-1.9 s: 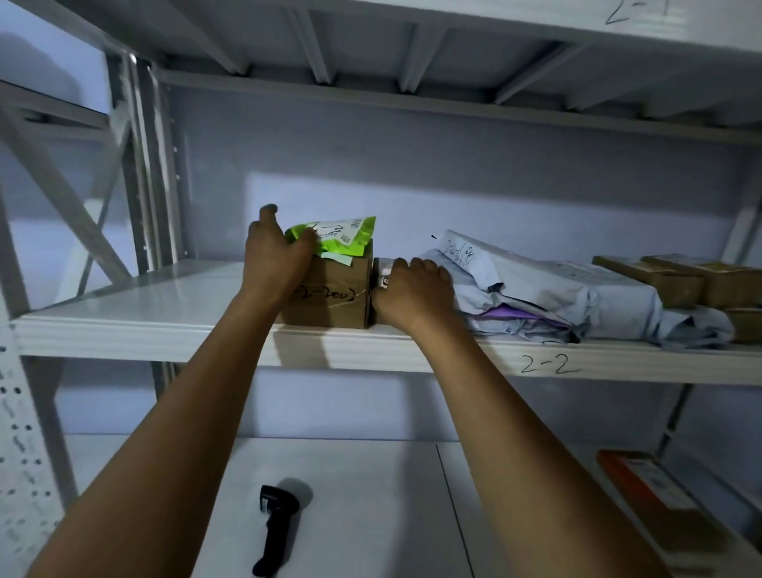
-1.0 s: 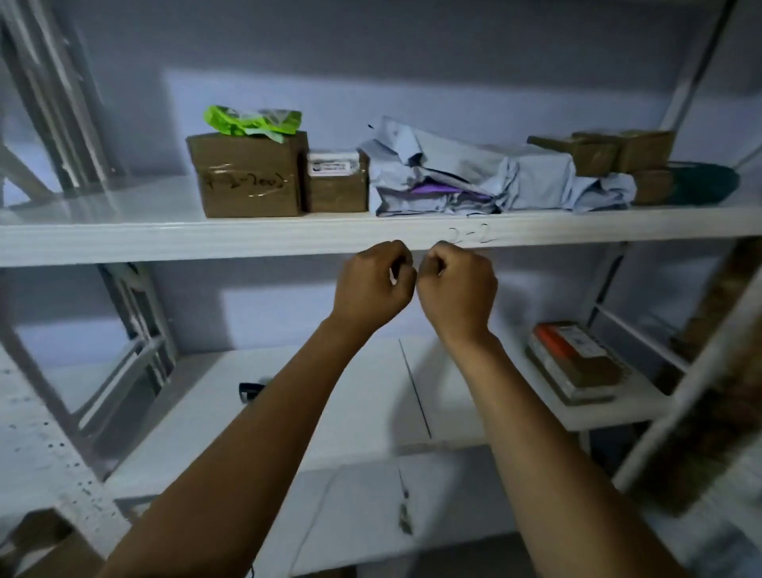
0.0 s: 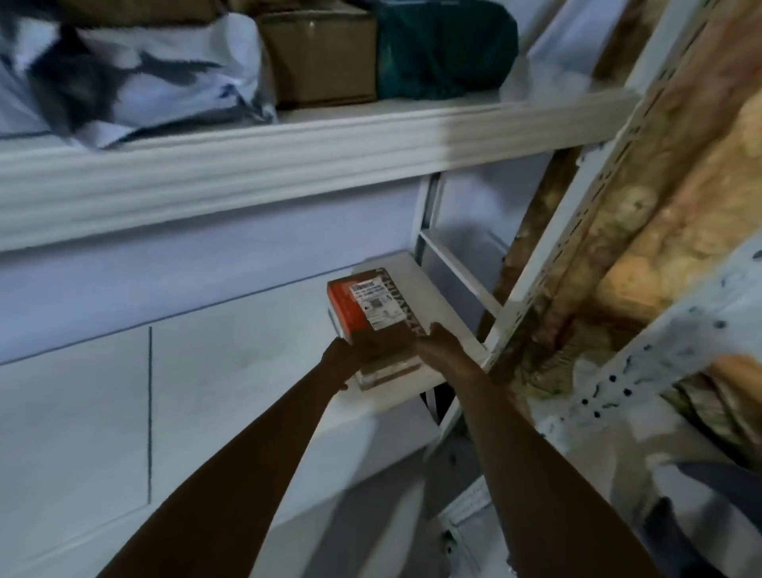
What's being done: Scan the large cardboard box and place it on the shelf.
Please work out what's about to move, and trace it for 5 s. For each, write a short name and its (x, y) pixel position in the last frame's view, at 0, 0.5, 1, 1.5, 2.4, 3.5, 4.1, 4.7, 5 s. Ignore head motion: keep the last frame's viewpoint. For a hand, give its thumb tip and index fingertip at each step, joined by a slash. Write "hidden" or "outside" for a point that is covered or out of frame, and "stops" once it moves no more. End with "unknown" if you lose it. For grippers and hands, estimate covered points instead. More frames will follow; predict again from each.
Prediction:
brown and orange cardboard box: (375, 324) (381, 318) (331, 330) (98, 420) outside outside outside outside outside
left hand: (377, 344)/(358, 352) (395, 337)/(364, 335) (334, 364)/(323, 343) (36, 455)/(53, 433) outside outside outside outside outside
right hand: (416, 337)/(425, 335) (410, 338)/(415, 340) (364, 344)/(376, 351) (89, 450)/(104, 455) outside outside outside outside outside

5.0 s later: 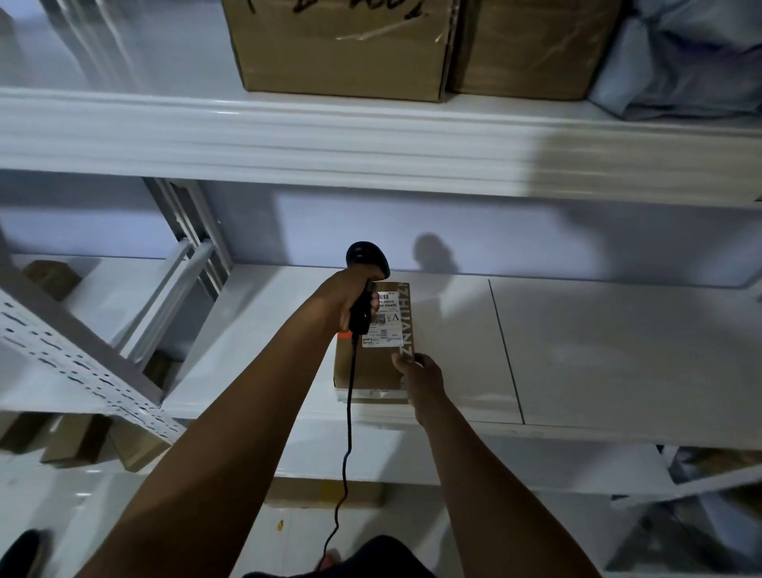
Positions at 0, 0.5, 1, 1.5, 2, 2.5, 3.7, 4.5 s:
brown and orange cardboard box: (376, 341) (372, 341) (373, 337) (385, 326) (447, 311) outside hidden hidden
black barcode scanner: (363, 284) (340, 297) (307, 351) (316, 360) stops
left hand: (384, 281)/(370, 288) (359, 276)/(357, 293) (320, 361)/(313, 359) (359, 329)/(366, 331) (418, 324)/(420, 306) (711, 461)/(697, 411) unknown
right hand: (394, 356)/(398, 359) (393, 355)/(397, 358) (390, 354)/(396, 355) (406, 348)/(407, 348) (466, 352)/(462, 342) outside unknown

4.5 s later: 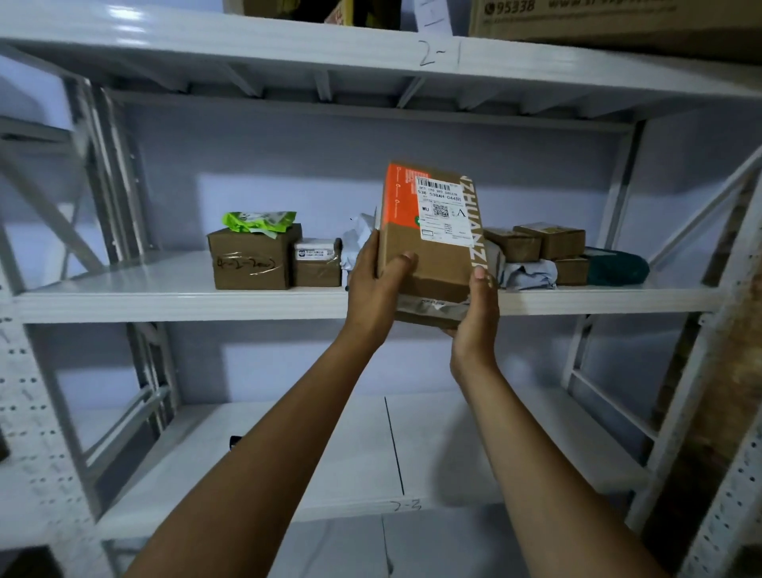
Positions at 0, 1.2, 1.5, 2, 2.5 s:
brown and orange cardboard box: (431, 243) (382, 234) (253, 212) (130, 223) (163, 245)
left hand: (410, 254)/(399, 231) (357, 248)/(347, 227) (221, 231)/(213, 215) (82, 204)/(100, 215) (108, 211)/(132, 234)
right hand: (476, 263)/(466, 258) (424, 252)/(419, 246) (291, 232)/(289, 227) (148, 244)/(156, 236) (165, 256)/(187, 237)

